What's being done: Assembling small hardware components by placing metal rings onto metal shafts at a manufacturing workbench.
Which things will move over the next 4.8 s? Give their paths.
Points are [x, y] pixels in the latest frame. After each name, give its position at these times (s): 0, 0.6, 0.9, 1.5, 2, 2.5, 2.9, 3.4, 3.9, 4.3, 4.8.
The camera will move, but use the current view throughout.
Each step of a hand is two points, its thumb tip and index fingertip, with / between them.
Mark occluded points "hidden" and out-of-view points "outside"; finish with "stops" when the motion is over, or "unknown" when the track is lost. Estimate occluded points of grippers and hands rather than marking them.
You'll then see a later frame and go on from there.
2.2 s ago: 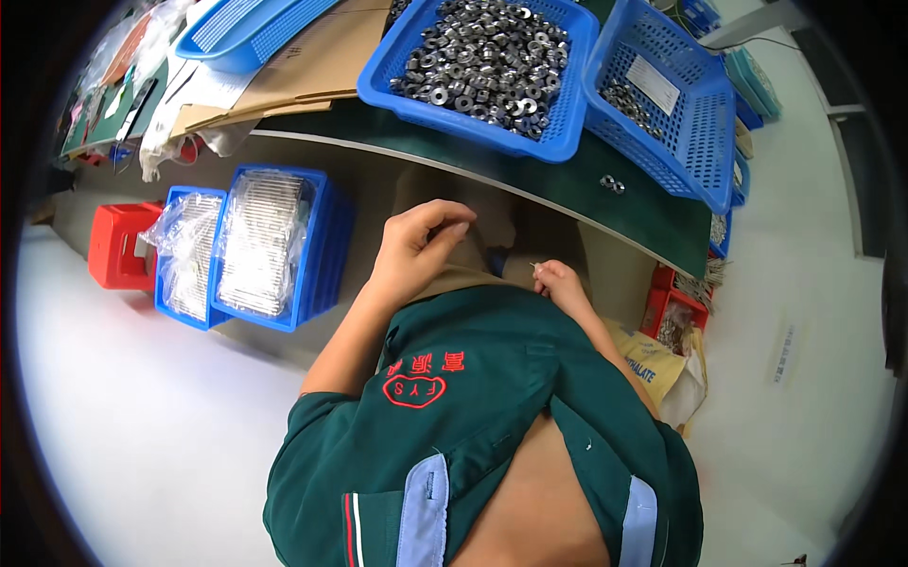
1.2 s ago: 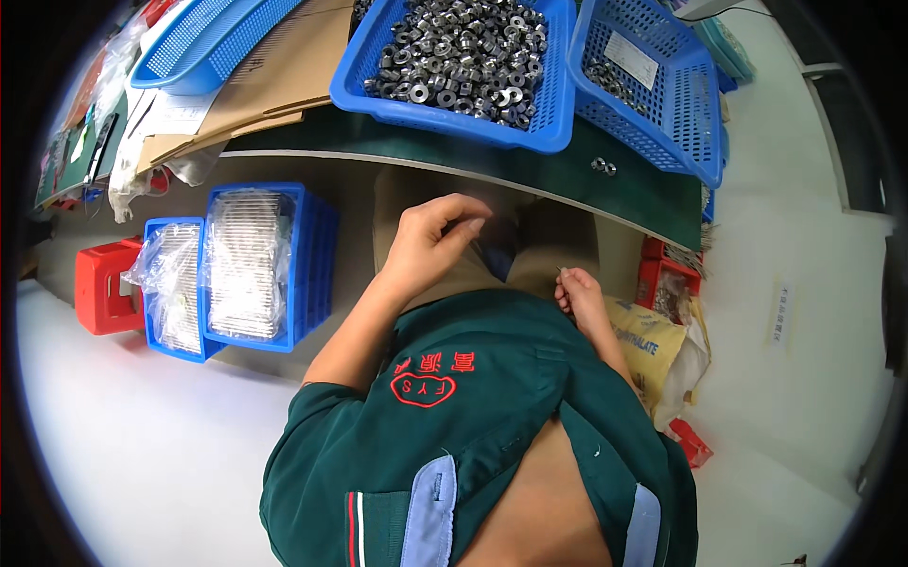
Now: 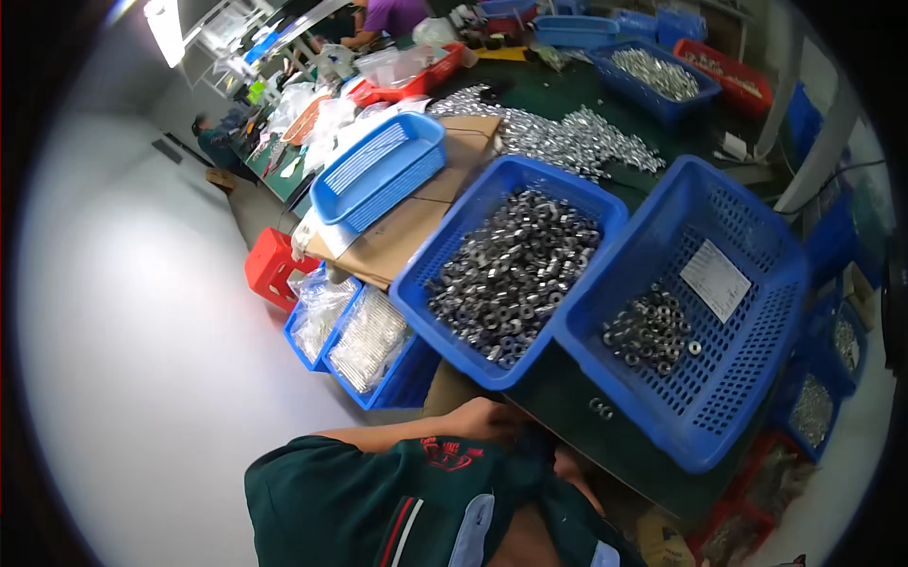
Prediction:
thin metal shaft: hidden hidden hidden hidden [578, 462] [665, 423] [672, 422] [677, 434] [678, 433] [650, 428] [623, 417]
left hand: [510, 432]/[522, 424] [482, 426]/[484, 417] [490, 421]/[496, 406] [503, 427]/[514, 420] [547, 397]/[556, 389] [548, 396]/[555, 386] [553, 407]/[561, 400] [550, 424]/[558, 416] [549, 424]/[557, 417] [471, 424]/[484, 417] [467, 314]/[472, 290]
right hand: [549, 333]/[550, 337] [539, 408]/[536, 410] [547, 415]/[545, 416] [570, 420]/[571, 418] [577, 471]/[582, 466] [661, 427]/[664, 427] [667, 428]/[672, 428] [671, 437]/[680, 432] [673, 434]/[682, 428] [645, 432]/[653, 425] [524, 439]/[545, 422]

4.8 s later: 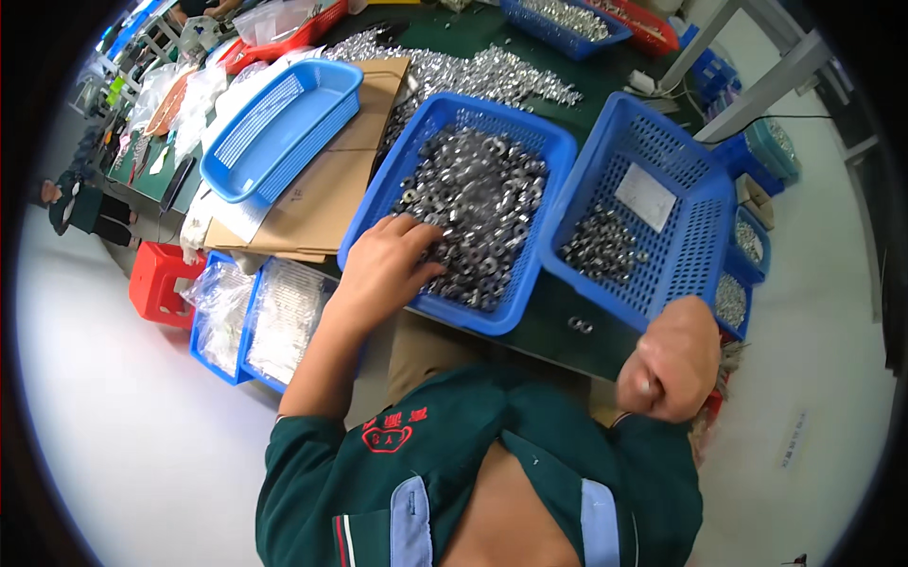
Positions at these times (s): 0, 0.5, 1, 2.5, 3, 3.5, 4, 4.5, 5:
thin metal shaft: [624, 330] [625, 315] [580, 291] [562, 271] [575, 284] [575, 286] [718, 255] [684, 268] [642, 282]
small metal ring: hidden hidden [508, 257] [543, 270] [539, 269] [556, 281] hidden hidden hidden
left hand: [434, 266]/[436, 239] [427, 258]/[423, 235] [497, 266]/[512, 239] [535, 281]/[546, 258] [534, 276]/[542, 256] [549, 287]/[555, 271] [587, 255]/[586, 249] [579, 207]/[586, 197] [471, 220]/[476, 201]
right hand: [618, 369]/[641, 346] [619, 317]/[641, 305] [589, 302]/[598, 280] [575, 279]/[574, 284] [586, 290]/[601, 281] [585, 290]/[596, 287] [717, 261]/[719, 266] [688, 275]/[696, 276] [646, 288]/[658, 285]

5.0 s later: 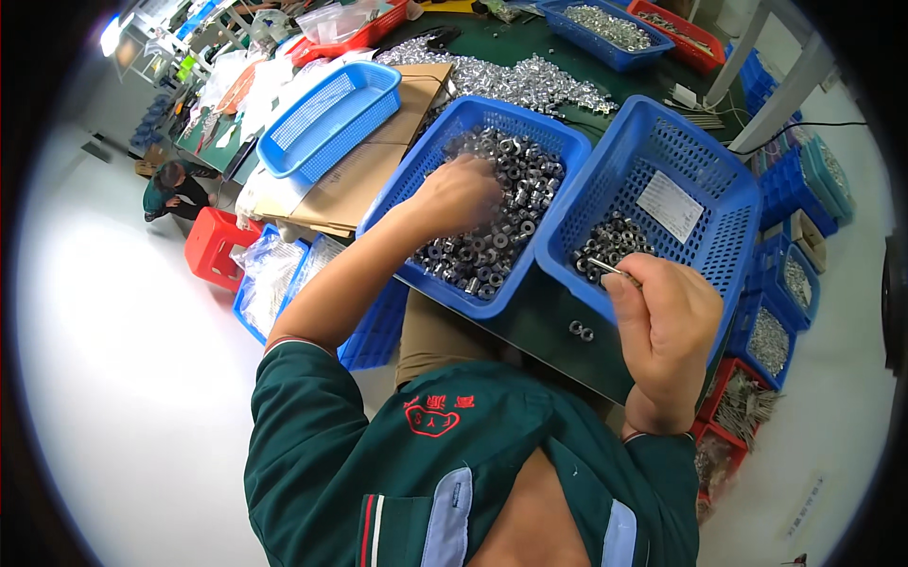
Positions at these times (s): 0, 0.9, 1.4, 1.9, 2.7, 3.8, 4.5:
thin metal shaft: [606, 266] [580, 251] [554, 252] [544, 248] [540, 246] [568, 232] [638, 267]
small metal ring: hidden [523, 222] [538, 243] [529, 243] [524, 241] [552, 223] hidden
left hand: [485, 214]/[492, 196] [507, 231]/[522, 200] [522, 247]/[539, 222] [522, 250]/[531, 224] [509, 237]/[525, 225] [549, 228]/[552, 207] [610, 263]/[612, 254]
right hand: [609, 273]/[626, 272] [583, 259]/[598, 257] [559, 262]/[575, 261] [552, 257]/[565, 265] [554, 253]/[567, 260] [583, 240]/[591, 246] [638, 272]/[649, 267]

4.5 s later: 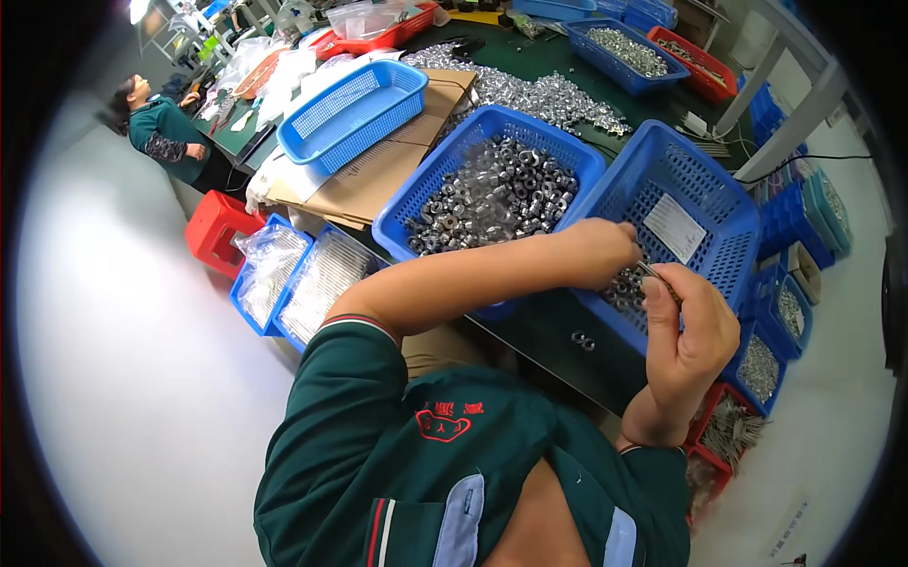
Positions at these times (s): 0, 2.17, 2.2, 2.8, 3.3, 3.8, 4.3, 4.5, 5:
thin metal shaft: [651, 274] [554, 258] [554, 257] [589, 252] [560, 259] [575, 253] [693, 261] [660, 271] [638, 269]
small metal ring: hidden [543, 252] [542, 251] [542, 242] [545, 254] [559, 245] hidden hidden hidden
left hand: [617, 276]/[619, 267] [538, 264]/[552, 228] [537, 263]/[551, 227] [529, 234]/[537, 226] [538, 250]/[543, 239] [558, 252]/[561, 231] [609, 275]/[615, 273] [619, 286]/[617, 283] [487, 211]/[488, 206]
right hand: [651, 278]/[662, 274] [562, 271]/[570, 277] [560, 271]/[568, 276] [588, 261]/[600, 247] [574, 268]/[584, 264] [582, 262]/[592, 268] [695, 265]/[702, 260] [664, 276]/[675, 274] [640, 274]/[655, 268]

